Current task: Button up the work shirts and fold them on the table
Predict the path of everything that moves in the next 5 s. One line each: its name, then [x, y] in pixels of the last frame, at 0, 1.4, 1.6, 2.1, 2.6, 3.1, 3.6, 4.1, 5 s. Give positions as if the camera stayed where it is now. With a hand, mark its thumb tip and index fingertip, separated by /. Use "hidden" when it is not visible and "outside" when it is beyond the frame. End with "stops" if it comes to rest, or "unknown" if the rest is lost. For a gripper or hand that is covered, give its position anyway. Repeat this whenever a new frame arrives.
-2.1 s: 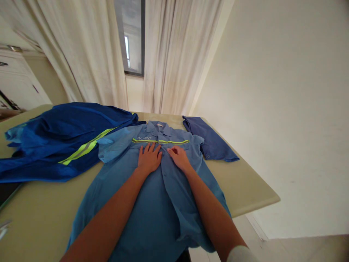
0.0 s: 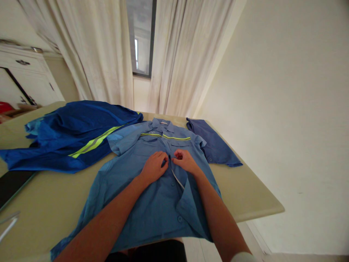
right hand: [172, 160]/[175, 159] [172, 160]/[170, 161] [170, 162]/[170, 161] [168, 164]/[169, 163] stops

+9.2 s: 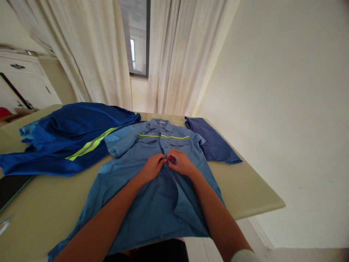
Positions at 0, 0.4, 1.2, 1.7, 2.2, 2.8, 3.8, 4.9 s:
light blue short-sleeved work shirt: [158, 180] [157, 179] [158, 180] [158, 179] [158, 179] [159, 179] [158, 178] [158, 168]
left hand: [166, 160]/[164, 164] [167, 162]/[163, 165] [168, 162]/[162, 166] [166, 163]/[163, 165] [166, 163]/[163, 166] [166, 162]/[165, 165] [168, 162]/[170, 160] [166, 162]/[165, 159]
right hand: [170, 162]/[167, 161] [170, 163]/[168, 163] [168, 162]/[167, 161] [168, 161]/[168, 161] [167, 161]/[168, 161] [167, 159]/[168, 159] [175, 147]/[175, 155] [176, 167]/[175, 171]

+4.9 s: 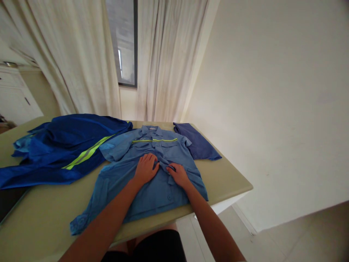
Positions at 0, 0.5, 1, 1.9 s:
left hand: [159, 163]/[158, 161] [165, 175]/[166, 175] [167, 174]/[168, 175] [167, 172]/[168, 172]
right hand: [168, 167]/[167, 170] [169, 174]/[167, 172] [171, 172]/[169, 172] [173, 171]/[169, 175]

